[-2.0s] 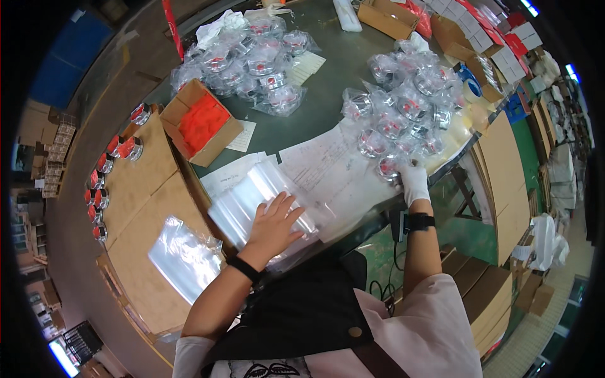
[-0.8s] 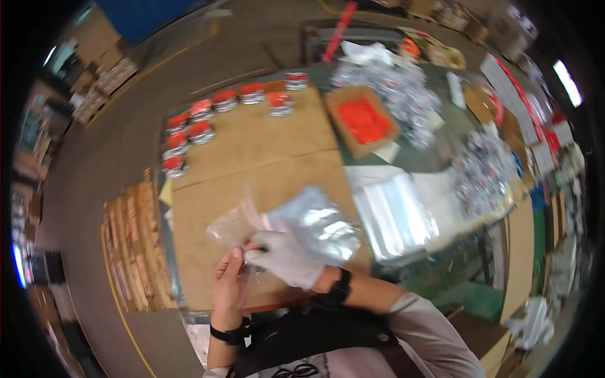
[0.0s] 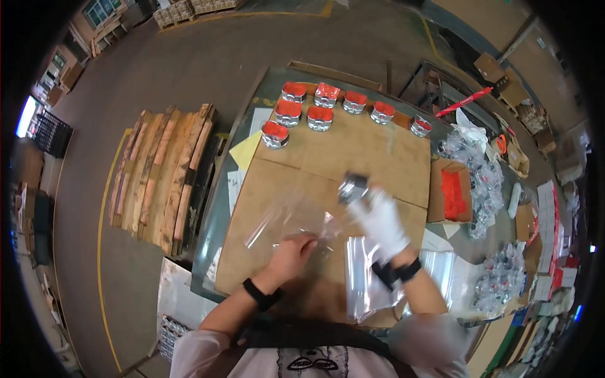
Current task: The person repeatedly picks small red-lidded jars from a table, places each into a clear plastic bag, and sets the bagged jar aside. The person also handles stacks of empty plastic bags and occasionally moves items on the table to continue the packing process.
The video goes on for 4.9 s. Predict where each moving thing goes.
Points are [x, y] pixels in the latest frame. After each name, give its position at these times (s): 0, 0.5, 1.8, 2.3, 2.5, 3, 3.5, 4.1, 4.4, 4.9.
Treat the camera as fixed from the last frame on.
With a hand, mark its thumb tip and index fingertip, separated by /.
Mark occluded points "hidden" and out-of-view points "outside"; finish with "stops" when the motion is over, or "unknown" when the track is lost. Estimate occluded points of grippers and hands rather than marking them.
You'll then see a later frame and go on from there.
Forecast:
red-lidded metal jar: [354, 188] [305, 237] [491, 294] hidden hidden hidden hidden hidden hidden hidden
red-lidded metal jar: [320, 118] [320, 118] [320, 118] [320, 118] [320, 118] [315, 117] [307, 225] [306, 253] [306, 267] [294, 266]
clear plastic bag: [291, 223] [301, 248] [495, 298] hidden hidden hidden hidden hidden hidden hidden
clear plastic bag: hidden hidden [379, 267] [375, 265] [341, 254] [190, 228] [294, 235] [301, 248] [302, 259] [294, 261]
left hand: [311, 242]/[311, 240] [321, 287]/[325, 272] [370, 274]/[368, 266] [369, 271]/[368, 264] [301, 258]/[309, 251] [183, 244]/[186, 238] [310, 234]/[315, 239] [291, 248]/[295, 232] [294, 273]/[291, 260] [300, 280]/[291, 269]
right hand: [350, 205]/[355, 190] [303, 235]/[297, 236] [488, 292]/[490, 285] [404, 280]/[405, 272] [370, 265]/[363, 262] [319, 124]/[322, 122] [316, 238]/[312, 228] [315, 253]/[313, 243] [310, 265]/[316, 248] [307, 269]/[304, 264]

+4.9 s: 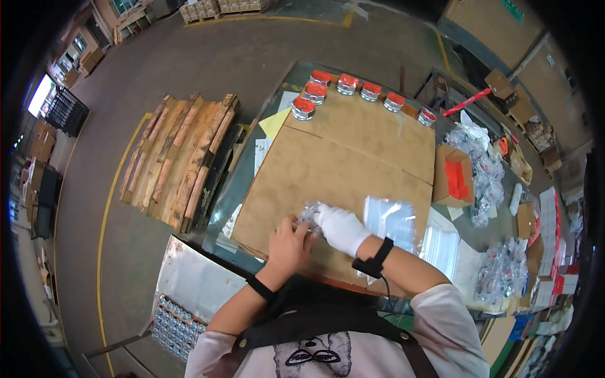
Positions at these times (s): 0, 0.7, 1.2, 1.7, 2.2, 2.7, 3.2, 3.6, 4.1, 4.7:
red-lidded metal jar: [311, 218] [455, 223] hidden hidden hidden hidden hidden hidden hidden hidden
red-lidded metal jar: [303, 109] [303, 109] [303, 109] [303, 109] [303, 111] [332, 204] [309, 209] [327, 211] [313, 206] [498, 255]
clear plastic bag: [310, 216] [447, 219] hidden hidden hidden hidden hidden hidden hidden hidden
clear plastic bag: hidden hidden [375, 226] [333, 172] [281, 174] [303, 193] [310, 207] [325, 206] [314, 202] [498, 253]
left hand: [314, 236]/[307, 224] [417, 222]/[420, 201] [379, 229]/[373, 228] [325, 201]/[327, 200] [279, 199]/[277, 202] [310, 197]/[312, 191] [298, 202]/[305, 191] [318, 216]/[312, 217] [315, 224]/[307, 216] [388, 236]/[387, 227]
right hand: [322, 225]/[320, 221] [449, 232]/[449, 226] [494, 234]/[495, 234] [329, 194]/[329, 195] [299, 113]/[298, 113] [327, 218]/[326, 207] [330, 229]/[334, 189] [343, 228]/[337, 213] [322, 214]/[314, 203] [497, 262]/[497, 261]

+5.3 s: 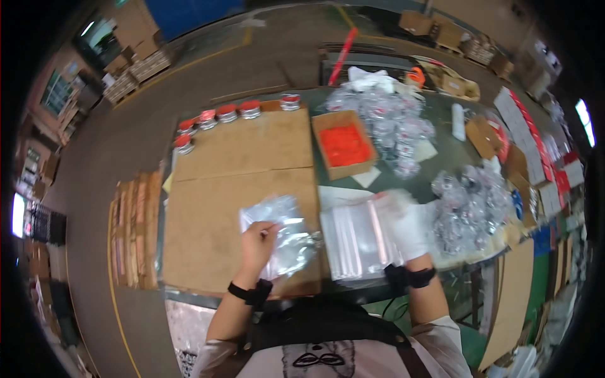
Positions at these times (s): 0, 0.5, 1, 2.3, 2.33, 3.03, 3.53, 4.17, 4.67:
red-lidded metal jar: [251, 110] [251, 110] [263, 125] [214, 258] [214, 259] [252, 240] [493, 214] hidden hidden
clear plastic bag: [280, 232] [179, 234] [188, 225] [221, 257] [221, 257] [253, 239] [493, 214] hidden hidden
clear plastic bag: hidden hidden hidden hidden hidden hidden [276, 229] [229, 237] [137, 233]
left hand: [277, 229]/[274, 228] [156, 245]/[165, 237] [197, 237]/[200, 238] [222, 270]/[220, 262] [224, 272]/[221, 264] [185, 254]/[192, 241] [288, 236]/[276, 233] [211, 239]/[218, 234] [135, 248]/[141, 248]
right hand: [378, 208]/[381, 198] [190, 197]/[196, 202] [258, 122]/[263, 121] [230, 264]/[232, 250] [230, 267]/[230, 253] [264, 249]/[261, 242] [490, 213]/[493, 211] [224, 232]/[227, 231] [298, 104]/[300, 104]

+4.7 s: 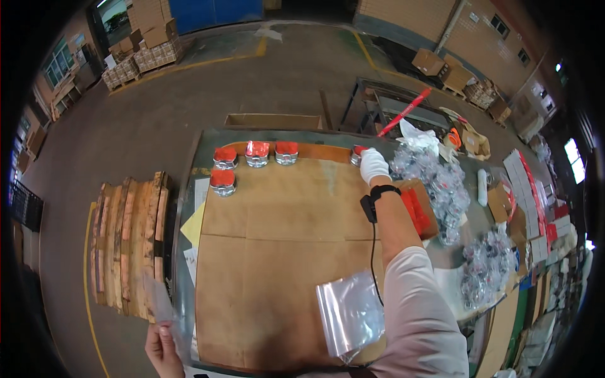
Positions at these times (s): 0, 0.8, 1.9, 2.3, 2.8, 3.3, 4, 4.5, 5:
red-lidded metal jar: [359, 156] [272, 326] [254, 337] [490, 259] [489, 240] hidden hidden hidden hidden
red-lidded metal jar: [286, 153] [286, 153] [286, 153] [286, 153] [286, 153] [286, 153] [291, 243] [296, 307] [297, 311]
clear plastic bag: [163, 304] [263, 319] [253, 336] [491, 260] [489, 240] hidden hidden hidden hidden
clear plastic bag: hidden hidden hidden [351, 303] [338, 301] [311, 322] [239, 296] [272, 307] [292, 317]
left hand: [164, 326]/[171, 325] [293, 335]/[291, 324] [236, 339]/[233, 326] [344, 320]/[341, 314] [354, 302]/[346, 303] [277, 326]/[281, 326] [245, 313]/[241, 308] [283, 310]/[285, 299] [274, 324]/[273, 314]
right hand: [364, 155]/[363, 155] [289, 341]/[286, 326] [275, 338]/[273, 329] [490, 261]/[491, 255] [483, 243]/[484, 239] [347, 315]/[341, 312] [291, 165]/[292, 163] [289, 328]/[287, 307] [301, 325]/[305, 303]

